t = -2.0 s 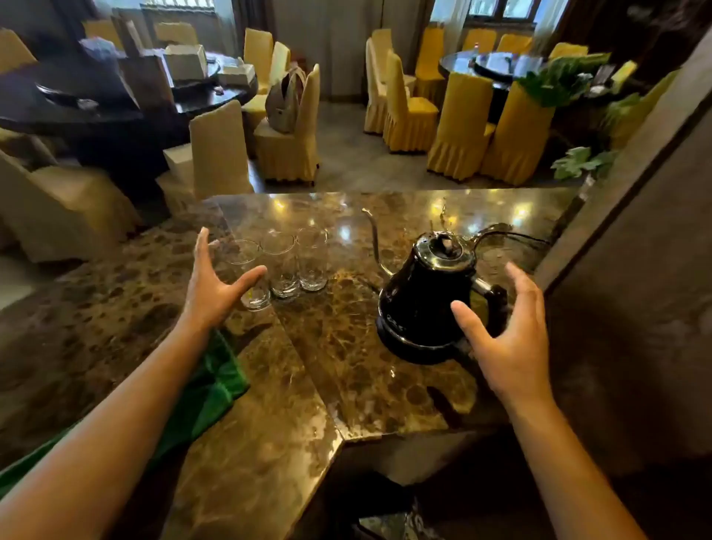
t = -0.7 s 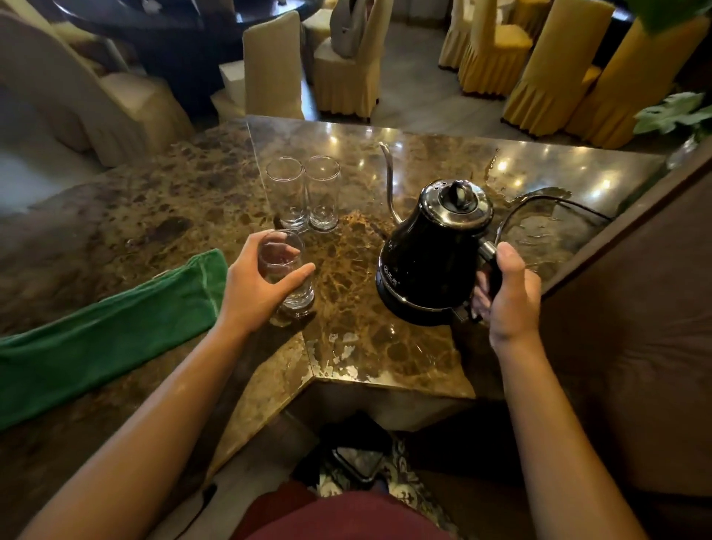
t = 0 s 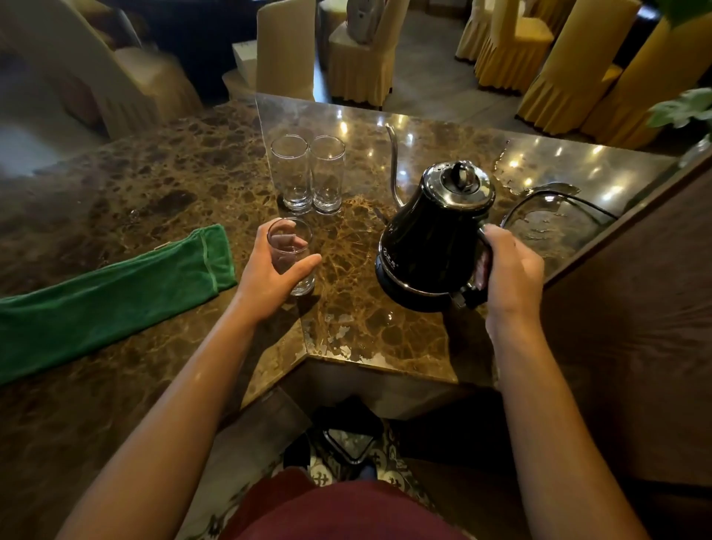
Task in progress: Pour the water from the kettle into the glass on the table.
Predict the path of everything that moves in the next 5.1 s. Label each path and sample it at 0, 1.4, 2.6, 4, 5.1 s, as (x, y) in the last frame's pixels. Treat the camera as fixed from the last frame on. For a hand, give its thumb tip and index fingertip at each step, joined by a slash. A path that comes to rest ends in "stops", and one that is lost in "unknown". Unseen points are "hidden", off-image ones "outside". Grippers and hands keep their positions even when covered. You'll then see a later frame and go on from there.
black gooseneck kettle: (436, 236) (420, 266) (417, 258) (418, 282) (394, 267)
clear drinking glass: (293, 256) (280, 256) (281, 256) (282, 256) (263, 230)
left hand: (315, 261)/(291, 224) (307, 263)/(289, 225) (304, 264)/(289, 224) (305, 264)/(290, 227) (288, 228)/(266, 204)
right hand: (488, 227)/(483, 262) (459, 211)/(510, 254) (436, 206)/(470, 237) (457, 232)/(485, 279) (470, 236)/(476, 275)

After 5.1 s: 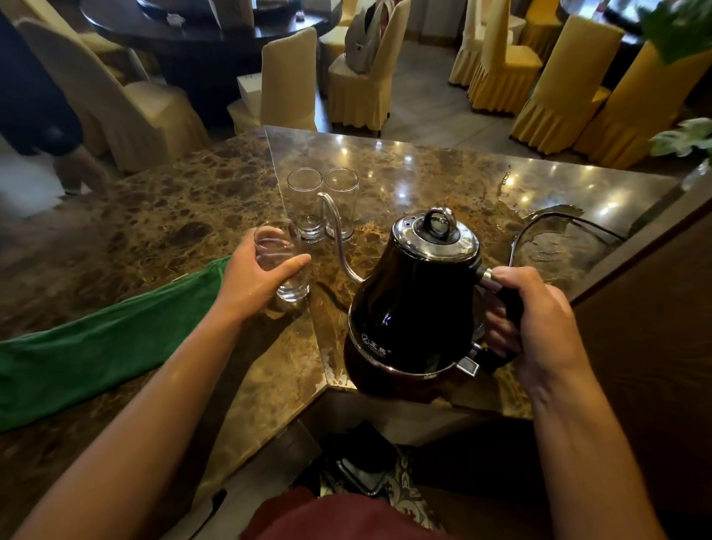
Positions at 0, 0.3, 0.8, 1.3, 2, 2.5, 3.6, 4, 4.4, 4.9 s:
black gooseneck kettle: (418, 298) (406, 292) (400, 286) (407, 290) (437, 299) (444, 303) (442, 296) (443, 300) (446, 315) (446, 313)
clear drinking glass: (283, 262) (257, 220) (251, 206) stops
clear drinking glass: (307, 204) (307, 204) (307, 204) (307, 204) (307, 204) (306, 203) (319, 274) stops
left hand: (308, 260)/(284, 236) (281, 215)/(254, 196) (273, 196)/(243, 183) (268, 201)/(223, 185) (328, 225)/(284, 186) (320, 197)/(294, 180) (338, 285)/(317, 241) (341, 287)/(326, 251) stops
right hand: (493, 268)/(502, 307) (475, 266)/(478, 304) (473, 267)/(459, 294) (481, 273)/(474, 305) (514, 284)/(519, 324) (519, 287)/(525, 332) (511, 271)/(522, 320) (513, 257)/(519, 314) (509, 265)/(515, 319) (495, 265)/(515, 327)

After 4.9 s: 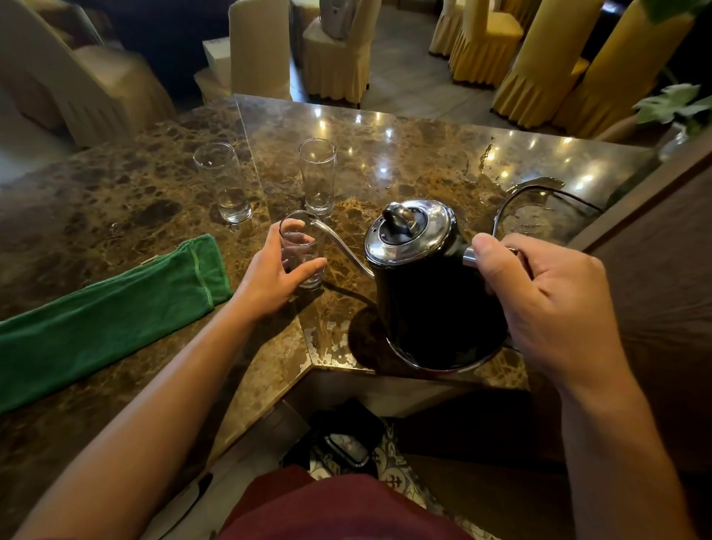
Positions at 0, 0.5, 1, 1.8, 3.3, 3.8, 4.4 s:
black gooseneck kettle: (434, 287) (437, 274) (439, 259) (436, 266) (420, 302) (435, 305) (429, 303)
clear drinking glass: (301, 249) (302, 249) (303, 249) (303, 248) (296, 230) (284, 186) (274, 184)
left hand: (323, 264)/(303, 226) (321, 265)/(304, 226) (323, 262)/(302, 226) (326, 261)/(302, 225) (317, 237)/(289, 209) (305, 185)/(274, 168) (296, 183)/(261, 168)
right hand: (484, 236)/(503, 300) (465, 207)/(495, 263) (449, 180)/(491, 234) (457, 198)/(490, 252) (506, 274)/(495, 322) (520, 291)/(505, 337) (508, 288)/(496, 333)

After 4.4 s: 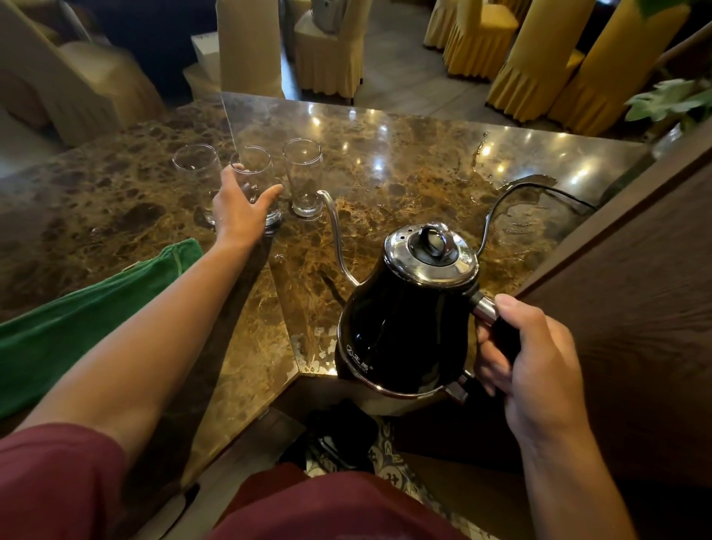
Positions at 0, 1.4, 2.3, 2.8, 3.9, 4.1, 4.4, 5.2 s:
black gooseneck kettle: (412, 314) (434, 314) (432, 304) (426, 313) (452, 285) (452, 281) (450, 281) (445, 289)
clear drinking glass: (305, 178) (305, 178) (316, 237) (313, 261) (308, 254) stops
left hand: (280, 186)/(245, 170) (337, 178)/(279, 162) (336, 251)/(309, 223) (334, 277)/(307, 244) (326, 269)/(306, 223) stops
right hand: (493, 298)/(480, 345) (515, 307)/(494, 347) (507, 288)/(493, 331) (502, 294)/(495, 340) (473, 222)/(516, 265) (466, 211)/(493, 250) (458, 215)/(489, 257) (440, 225)/(467, 273)

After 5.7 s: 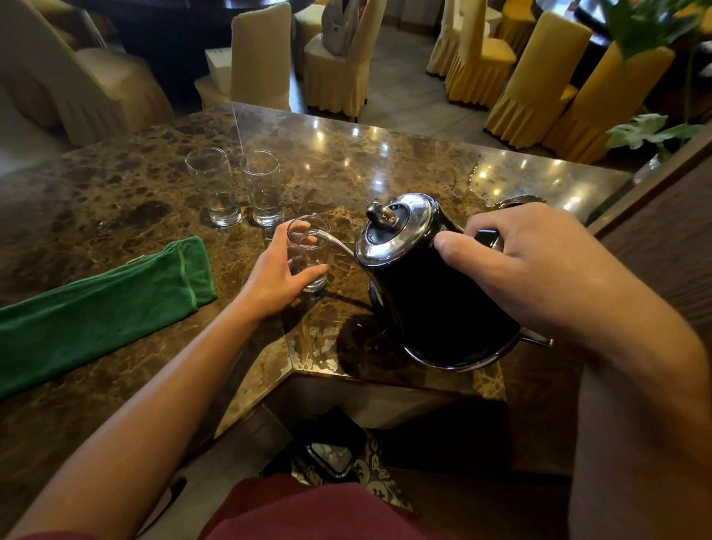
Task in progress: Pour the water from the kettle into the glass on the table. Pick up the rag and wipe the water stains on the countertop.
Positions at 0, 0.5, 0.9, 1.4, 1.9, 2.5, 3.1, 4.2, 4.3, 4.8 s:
black gooseneck kettle: (436, 284) (434, 290) (426, 306) (430, 283) (450, 262) (446, 237) (440, 266) (447, 268) stops
clear drinking glass: (309, 254) (310, 253) (309, 254) (314, 241) (321, 195) stops
left hand: (324, 270)/(308, 228) (324, 270)/(309, 228) (324, 269)/(307, 228) (333, 254)/(312, 215) (340, 200)/(313, 171) (338, 198)/(311, 169) (338, 198)/(310, 169) (272, 262)/(265, 244) (235, 281)/(224, 260) (9, 337)/outside
right hand: (437, 231)/(465, 278) (441, 247)/(471, 290) (455, 259)/(493, 314) (511, 265)/(505, 306) (522, 258)/(512, 294) (487, 227)/(480, 252) (486, 260)/(474, 289) (379, 271)/(387, 226) (329, 277)/(342, 224) (151, 285)/(174, 241)

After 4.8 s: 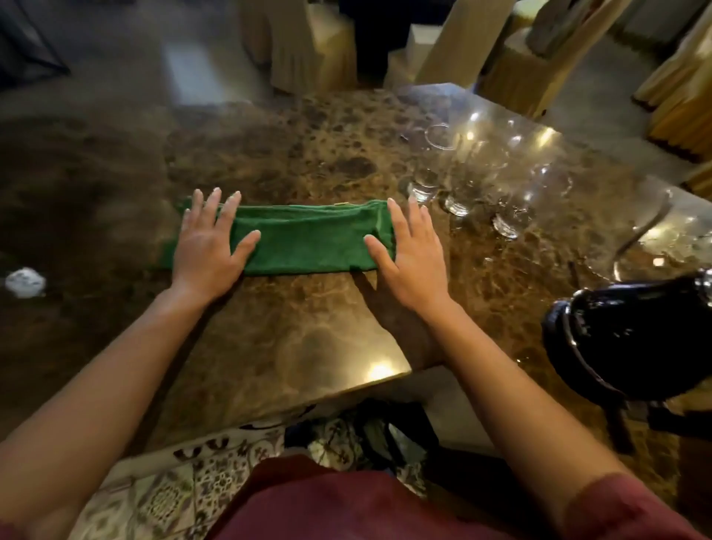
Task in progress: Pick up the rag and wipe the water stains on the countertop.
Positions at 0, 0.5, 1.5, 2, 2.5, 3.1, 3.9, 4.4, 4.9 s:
green rag: (295, 237) (277, 236) (200, 304) (101, 436) outside outside outside outside outside
left hand: (252, 231)/(232, 196) (247, 238)/(230, 202) (182, 319)/(199, 298) (129, 407)/(172, 371) outside outside outside outside outside
right hand: (368, 234)/(390, 202) (337, 226)/(352, 211) (219, 186)/(199, 180) (80, 273)/(54, 270) (5, 441)/(49, 411) outside outside outside outside

